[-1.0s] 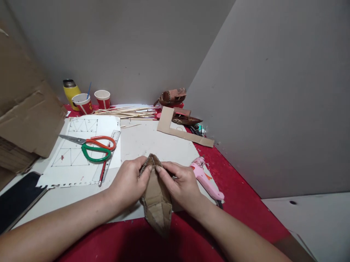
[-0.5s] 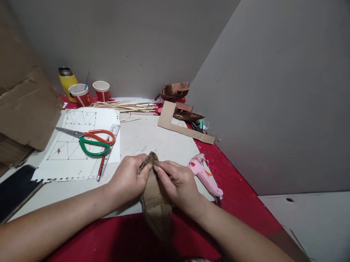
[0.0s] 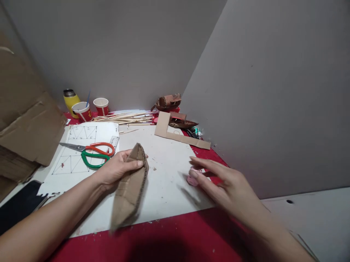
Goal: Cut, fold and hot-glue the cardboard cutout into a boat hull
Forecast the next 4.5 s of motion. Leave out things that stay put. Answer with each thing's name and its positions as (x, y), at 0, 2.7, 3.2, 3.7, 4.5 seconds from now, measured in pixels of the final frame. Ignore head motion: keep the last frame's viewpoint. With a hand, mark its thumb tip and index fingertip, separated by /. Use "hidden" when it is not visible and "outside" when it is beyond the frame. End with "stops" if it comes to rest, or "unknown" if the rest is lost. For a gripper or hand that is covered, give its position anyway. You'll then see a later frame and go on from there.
cardboard boat hull: (130, 189) (123, 183) (128, 182) (131, 181) (143, 198)
pink hot glue gun: (198, 178) hidden hidden (181, 158) (179, 164)
left hand: (146, 163)/(146, 158) (149, 162)/(143, 171) unknown

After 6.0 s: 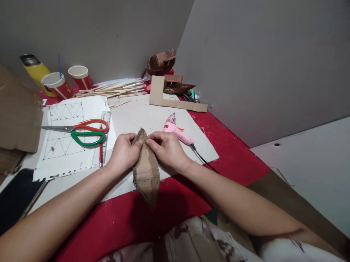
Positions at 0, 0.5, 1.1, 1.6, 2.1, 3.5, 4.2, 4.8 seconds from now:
cardboard boat hull: (147, 169) (147, 170) (146, 171) (148, 168) (150, 169) (150, 179) (152, 184) (145, 152)
left hand: (144, 142)/(146, 143) (148, 142)/(150, 142) (151, 141)/(150, 143) (147, 143)/(149, 145) (147, 131)/(142, 126) (152, 142)/(152, 143) (154, 148)/(155, 154) (138, 125)/(136, 122)
right hand: (149, 142)/(145, 146) (150, 141)/(146, 145) (151, 141)/(150, 147) (153, 139)/(154, 147) (154, 143)/(157, 147) (154, 141)/(149, 140) (154, 145)/(153, 145) (157, 153)/(149, 150)

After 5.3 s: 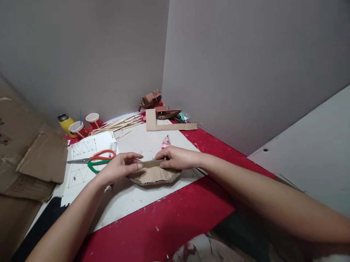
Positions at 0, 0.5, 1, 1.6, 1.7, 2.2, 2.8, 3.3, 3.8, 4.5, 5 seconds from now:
cardboard boat hull: (154, 174) (146, 174) (146, 174) (143, 174) (144, 173) (144, 173) (148, 173) (147, 174) (146, 163) (140, 165) (140, 165)
L-shaped cardboard piece: (166, 127) (166, 127) (166, 127) (166, 127) (166, 127) (166, 127) (166, 127) (166, 127) (166, 127) (165, 128) (164, 109)
left hand: (143, 167)/(144, 160) (127, 147)/(126, 147) (113, 168)/(107, 189) (142, 189)/(143, 177) (142, 188)/(143, 177) (144, 182)/(142, 181) (145, 182)/(145, 184) (138, 183)/(141, 185) (130, 168)/(134, 157) (130, 168)/(133, 167) (134, 172)/(137, 173)
right hand: (163, 166)/(156, 169) (177, 145)/(175, 147) (180, 160)/(170, 162) (154, 197)/(144, 177) (154, 195)/(144, 177) (149, 188)/(146, 181) (154, 187)/(155, 188) (161, 161)/(162, 167) (153, 159)/(154, 162) (172, 126)/(172, 123) (171, 117)/(172, 120)

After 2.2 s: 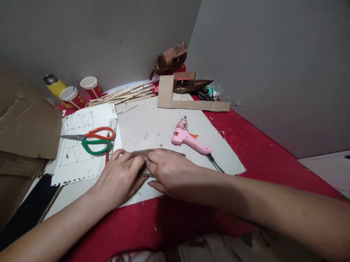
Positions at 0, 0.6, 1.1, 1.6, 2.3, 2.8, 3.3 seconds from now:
cardboard boat hull: (145, 161) (150, 160) (149, 163) (149, 147) (141, 150) stops
L-shaped cardboard piece: (186, 105) (186, 105) (186, 105) (186, 105) (181, 103) (186, 71) (134, 141)
left hand: (144, 173)/(142, 171) (145, 173)/(145, 174) (136, 172)/(140, 174) (127, 154)/(134, 142) (126, 157)/(130, 155) (132, 161)/(135, 163) (134, 134)/(138, 126)
right hand: (150, 180)/(146, 170) (155, 178)/(156, 178) (171, 154)/(171, 161) (159, 145)/(159, 148) (191, 101)/(191, 96) (194, 87)/(196, 91) (135, 148)/(152, 157)

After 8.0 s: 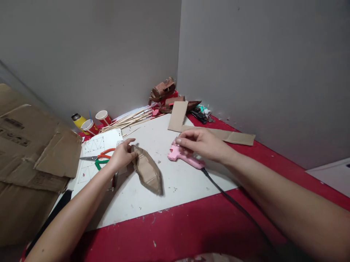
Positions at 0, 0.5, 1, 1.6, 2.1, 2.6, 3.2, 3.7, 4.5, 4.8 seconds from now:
cardboard boat hull: (147, 170) (150, 176) (152, 173) (153, 176) (155, 175) (147, 177) (144, 169) (152, 170) (156, 184) (155, 176)
left hand: (136, 154)/(136, 140) (138, 155)/(139, 141) (133, 164)/(139, 158) (137, 164)/(138, 155) (141, 165)/(140, 156) (136, 169)/(138, 156) (134, 148)/(151, 148) (144, 143)/(170, 154) (150, 150)/(174, 170) (144, 140)/(160, 149)
right hand: (175, 141)/(178, 147) (151, 153)/(153, 157) (158, 162)/(151, 163) (161, 162)/(147, 159) (157, 166)/(149, 163) (150, 157)/(149, 151) (149, 143)/(147, 146) (156, 138)/(157, 142) (158, 149)/(158, 152) (160, 144)/(162, 149)

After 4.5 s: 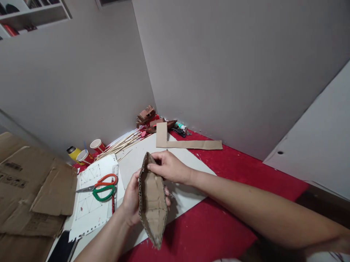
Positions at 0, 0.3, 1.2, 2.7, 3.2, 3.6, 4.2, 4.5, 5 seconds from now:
cardboard boat hull: (153, 201) (151, 193) (150, 191) (155, 195) (154, 194) (154, 193) (118, 182) (109, 184) (111, 185)
left hand: (143, 170)/(165, 184) (136, 162)/(151, 168) (140, 173)/(141, 169) (143, 174)/(144, 169) (142, 172)/(143, 169) (144, 173)/(144, 170) (127, 163)/(131, 161) (119, 168)/(128, 171) (122, 168)/(130, 175)
right hand: (149, 167)/(150, 170) (151, 163)/(152, 167) (148, 171)/(145, 175) (148, 171)/(149, 177) (148, 170)/(151, 175) (147, 171)/(150, 175) (162, 158)/(162, 162) (157, 160)/(162, 167) (162, 164)/(165, 170)

